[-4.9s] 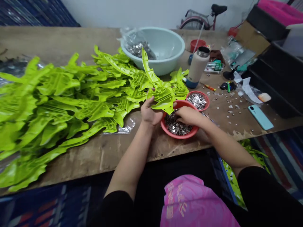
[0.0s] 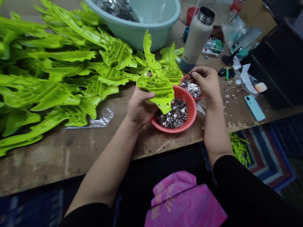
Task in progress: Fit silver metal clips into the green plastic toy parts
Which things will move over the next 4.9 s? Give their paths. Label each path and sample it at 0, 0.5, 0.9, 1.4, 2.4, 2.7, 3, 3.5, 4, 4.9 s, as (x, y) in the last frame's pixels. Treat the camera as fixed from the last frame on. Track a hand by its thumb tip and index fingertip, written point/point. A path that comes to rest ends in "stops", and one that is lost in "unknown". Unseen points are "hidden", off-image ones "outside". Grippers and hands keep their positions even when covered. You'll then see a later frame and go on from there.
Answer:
green plastic toy part: (156, 84) (158, 84) (158, 84) (158, 85) (160, 85) (160, 85) (160, 86) (162, 87) (164, 88) (163, 85)
silver metal clip: hidden hidden hidden hidden hidden (186, 79) (182, 81) (187, 75) (173, 85) (162, 94)
left hand: (158, 94)/(156, 74) (156, 93)/(157, 70) (157, 93)/(157, 74) (158, 93)/(158, 71) (160, 95)/(158, 72) (162, 95)/(157, 75) (164, 95)/(157, 70) (164, 97)/(159, 76) (165, 96)/(160, 80) (164, 94)/(161, 81)
right hand: (190, 73)/(190, 73) (188, 85)/(185, 85) (194, 83)/(190, 82) (194, 82)/(189, 82) (193, 80)/(190, 78) (190, 78)/(192, 77) (185, 74)/(190, 78) (184, 74)/(185, 73) (173, 87)/(171, 84) (164, 96)/(159, 94)

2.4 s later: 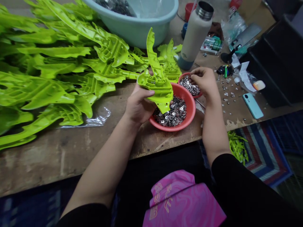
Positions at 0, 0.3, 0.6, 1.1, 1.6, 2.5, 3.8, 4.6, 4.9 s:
green plastic toy part: (157, 83) (157, 82) (158, 83) (159, 84) (162, 85) (161, 83) (163, 98) stops
silver metal clip: hidden (185, 77) (181, 79) (185, 73) (171, 82) (160, 91) (164, 88) stops
left hand: (157, 93)/(156, 69) (160, 92)/(155, 72) (162, 93)/(154, 67) (162, 94)/(157, 73) (163, 94)/(158, 77) (162, 91)/(159, 78) (167, 105)/(173, 86) (165, 105)/(174, 85) (165, 105)/(175, 86)
right hand: (192, 78)/(189, 76) (188, 76)/(190, 74) (183, 71)/(188, 76) (183, 71)/(183, 71) (171, 84)/(169, 82) (162, 94)/(157, 92) (166, 88)/(163, 89) stops

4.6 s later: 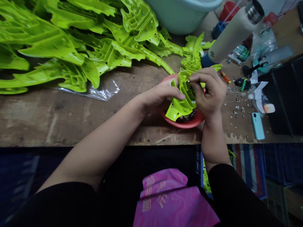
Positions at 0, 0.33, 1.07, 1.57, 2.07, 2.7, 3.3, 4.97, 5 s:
green plastic toy part: (185, 91) (185, 91) (184, 93) (190, 82) (188, 80) (193, 85) (195, 84) (226, 75) (230, 75)
small clear-handled screwdriver: (222, 109) (222, 109) (222, 109) (222, 109) (234, 115) hidden hidden hidden hidden
left hand: (189, 99)/(201, 81) (188, 100)/(202, 83) (187, 103)/(199, 85) (184, 85)/(187, 71) (186, 86)/(182, 67) (202, 85)/(192, 76) unknown
right hand: (193, 81)/(187, 81) (194, 81)/(188, 81) (190, 80)/(187, 80) (236, 91)/(232, 90) (229, 113)/(227, 108) (196, 93)/(212, 93) (190, 92)/(210, 93) (235, 91)/(228, 84) (239, 93)/(235, 86)

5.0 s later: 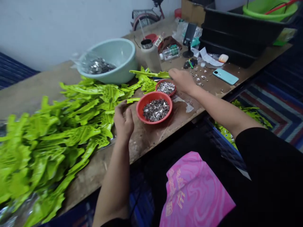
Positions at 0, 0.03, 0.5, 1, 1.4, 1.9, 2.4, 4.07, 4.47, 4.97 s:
green plastic toy part: (161, 74) (163, 73) (247, 135) hidden hidden hidden hidden hidden hidden hidden
green plastic toy part: (113, 106) (113, 106) (113, 106) (97, 93) (135, 112) (128, 96) (125, 99) (129, 94) stops
small clear-handled screwdriver: hidden hidden hidden hidden (163, 100) (163, 101) (161, 100) (146, 100) (145, 98) (146, 95)
left hand: (129, 108)/(126, 104) (128, 111)/(125, 107) (126, 109)/(122, 99) (95, 96)/(94, 96) (96, 90)/(113, 93) (127, 100)/(129, 97) (124, 105)/(119, 101) (136, 101)/(130, 97) (131, 100)/(128, 97) (138, 104)/(131, 97)
right hand: (174, 77)/(169, 76) (178, 75)/(173, 74) (245, 129)/(258, 136) (254, 107)/(244, 108) (153, 113)/(146, 99) (152, 104)/(151, 101) (154, 104)/(153, 101) (135, 103)/(138, 100) (132, 101)/(139, 95) (135, 97)/(144, 92)

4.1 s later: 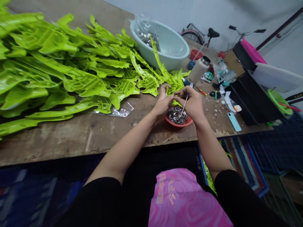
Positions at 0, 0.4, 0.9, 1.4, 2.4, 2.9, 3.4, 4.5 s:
green plastic toy part: (172, 87) (172, 89) (175, 90) (174, 90) (172, 91) (179, 100) (180, 109) (179, 99)
small clear-handled screwdriver: (186, 102) (189, 101) (189, 99) (184, 101) (199, 92) (205, 101) (194, 107) (193, 97)
silver metal clip: hidden hidden hidden hidden hidden (189, 95) (181, 99) hidden
left hand: (177, 97)/(170, 89) (176, 94)/(170, 89) (180, 102)/(173, 90) (180, 103)/(172, 91) (173, 97)/(174, 87) (177, 109)/(181, 94) (172, 112)/(185, 102) (180, 101)/(175, 93)
right hand: (174, 98)/(181, 98) (177, 96)/(186, 95) (178, 93)/(189, 95) (177, 95)/(184, 98) (194, 95)/(202, 92) (188, 94)/(202, 95) (181, 100)/(189, 106) (188, 97)/(193, 101)

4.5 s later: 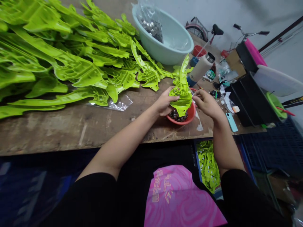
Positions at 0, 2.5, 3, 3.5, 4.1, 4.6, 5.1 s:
green plastic toy part: (181, 96) (222, 94) hidden hidden hidden hidden hidden
green plastic toy part: (149, 76) (149, 76) (153, 76) (150, 68) (156, 76) (166, 82) (172, 84)
small clear-handled screwdriver: (195, 95) hidden hidden (221, 136) (174, 97) (189, 97) (191, 96)
left hand: (182, 98)/(177, 89) (178, 89)/(175, 76) (158, 87)/(149, 83) (151, 83)/(132, 57) (157, 81)/(156, 78) (179, 90)/(167, 74) unknown
right hand: (191, 95)/(194, 99) (223, 103)/(227, 109) unknown

